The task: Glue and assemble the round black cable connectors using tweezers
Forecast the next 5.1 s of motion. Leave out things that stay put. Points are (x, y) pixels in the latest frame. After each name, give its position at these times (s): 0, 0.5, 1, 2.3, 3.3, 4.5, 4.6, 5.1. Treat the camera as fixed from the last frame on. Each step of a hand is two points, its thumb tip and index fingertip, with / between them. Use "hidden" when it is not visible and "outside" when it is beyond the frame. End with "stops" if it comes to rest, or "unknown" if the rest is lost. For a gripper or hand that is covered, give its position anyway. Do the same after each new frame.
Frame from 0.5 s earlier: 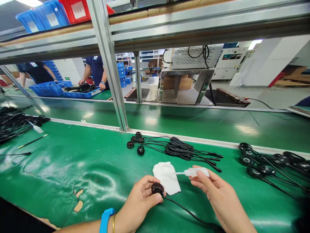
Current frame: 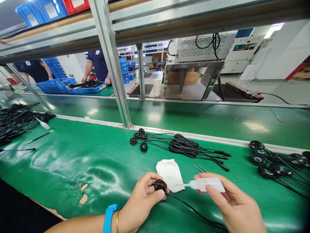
round black cable connector: (160, 186) (160, 187) (162, 190) (166, 194) (163, 198) (160, 192) stops
small white glue bottle: (206, 184) (204, 192) (205, 173) (188, 176) stops
long metal tweezers: (201, 169) (201, 169) (201, 169) (201, 169) (201, 169) (216, 177) (218, 177) (197, 215)
left hand: (168, 192)/(164, 183) (168, 191)/(163, 182) (169, 194)/(165, 186) (172, 201)/(169, 190) (166, 211)/(168, 195) (166, 203)/(168, 186) (166, 204)/(168, 187) (167, 205)/(169, 188)
right hand: (204, 184)/(199, 179) (199, 192)/(197, 188) (204, 172)/(197, 169) (179, 205)/(173, 203) (177, 210)/(174, 210) (220, 180)/(225, 188) (214, 180)/(217, 182) (180, 207)/(186, 214)

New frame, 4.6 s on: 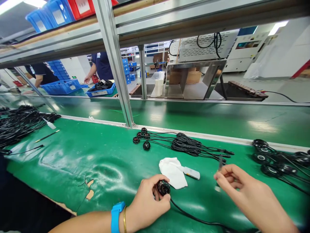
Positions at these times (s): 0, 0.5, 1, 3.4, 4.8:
round black cable connector: (163, 188) (165, 189) (165, 189) (165, 186) (170, 194)
long metal tweezers: (219, 173) (198, 207) (191, 214) (241, 182) (241, 182)
left hand: (169, 199)/(171, 184) (170, 200)/(172, 185) (173, 201)/(173, 185) (175, 198)/(170, 176) (172, 200)/(177, 194)
right hand: (216, 176)/(219, 179) (183, 201)/(188, 208) (178, 203)/(179, 214) unknown

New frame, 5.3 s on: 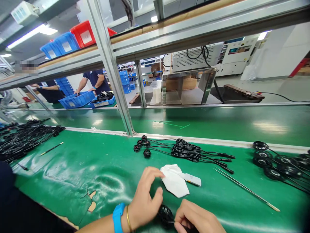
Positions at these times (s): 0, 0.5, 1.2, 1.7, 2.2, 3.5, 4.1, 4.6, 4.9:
round black cable connector: (166, 216) (163, 224) stops
round black cable connector: (137, 148) (137, 153) (138, 154) (152, 166) (164, 184) (171, 193) (173, 197) (171, 194) (167, 193)
left hand: (158, 186)/(163, 177) (139, 155)/(140, 148) (141, 158)/(141, 148) (155, 175)/(153, 161) (166, 196)/(165, 177) (172, 191)/(173, 186) (171, 190)/(176, 188) (178, 201)/(177, 188) (175, 197)/(173, 184)
right hand: (182, 217)/(181, 224) (197, 185)/(195, 184) (186, 154)/(186, 154) unknown

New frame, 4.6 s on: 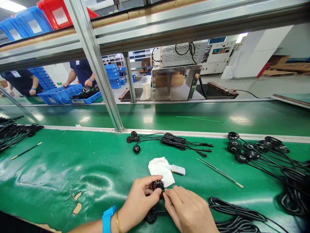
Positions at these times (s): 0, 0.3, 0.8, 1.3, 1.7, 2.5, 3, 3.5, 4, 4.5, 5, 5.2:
small white glue bottle: (177, 170) (177, 170) (177, 170) (177, 170) (177, 170) (177, 170) (177, 170) (178, 169) (186, 163) (184, 168) (188, 168) (195, 169)
left hand: (164, 192)/(163, 179) (161, 188)/(160, 177) (159, 196)/(163, 177) (161, 196)/(163, 177) (164, 195)/(163, 177) (164, 194)/(162, 178) (163, 203)/(160, 186) (164, 200)/(160, 185) (164, 201)/(159, 185) (161, 193)/(155, 181) stops
right hand: (169, 192)/(168, 200) (168, 194)/(163, 188) (169, 194)/(166, 200) (168, 193)/(165, 198) (172, 192)/(169, 195) (170, 193)/(168, 195) (165, 197)/(168, 201) (175, 173)/(174, 168) (182, 162)/(179, 161) (179, 170)/(178, 164) (183, 169)/(182, 165) (188, 168)/(186, 167)

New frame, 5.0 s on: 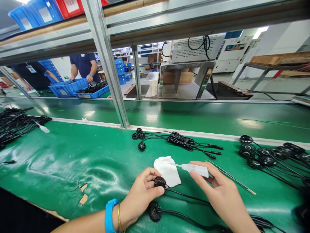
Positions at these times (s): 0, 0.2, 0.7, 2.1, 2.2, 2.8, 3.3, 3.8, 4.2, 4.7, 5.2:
round black cable connector: (160, 183) (160, 182) (160, 183) (160, 187) (161, 186) (162, 186) (161, 188) (160, 191) (163, 191) (160, 182) (159, 183)
small white glue bottle: (197, 170) (204, 171) (201, 176) (185, 170) stops
long metal tweezers: (232, 177) (232, 177) (232, 177) (232, 177) (232, 177) (232, 177) (232, 177) (232, 177) (232, 177) (224, 171) (201, 186)
left hand: (168, 191)/(161, 178) (168, 190)/(160, 178) (168, 190)/(159, 178) (170, 194)/(161, 182) (170, 193)/(161, 182) (169, 194)/(162, 182) (165, 196)/(168, 185) (161, 202)/(168, 188) (165, 199)/(168, 182) (165, 191)/(165, 180) (164, 192)/(165, 184)
right hand: (192, 170)/(191, 166) (198, 170)/(194, 168) (195, 177)/(194, 177) (185, 170)/(185, 164) (187, 174)/(185, 168) (173, 194)/(172, 195) (174, 195)/(175, 201) (174, 197)/(175, 202) (176, 195)/(179, 202) (221, 168)/(225, 172) (191, 183)/(189, 184)

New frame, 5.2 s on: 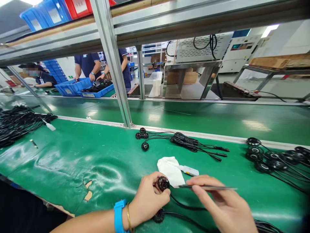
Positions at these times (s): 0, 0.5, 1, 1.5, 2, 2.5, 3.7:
long metal tweezers: (208, 187) (192, 209) (189, 209) (207, 206) (190, 206) (205, 200) (196, 202)
right hand: (197, 184)/(195, 185) (182, 199)/(173, 195) (178, 198)/(169, 192) (192, 197)/(185, 190) (183, 197)/(174, 191) (188, 192)/(183, 190) (184, 194)/(177, 191)

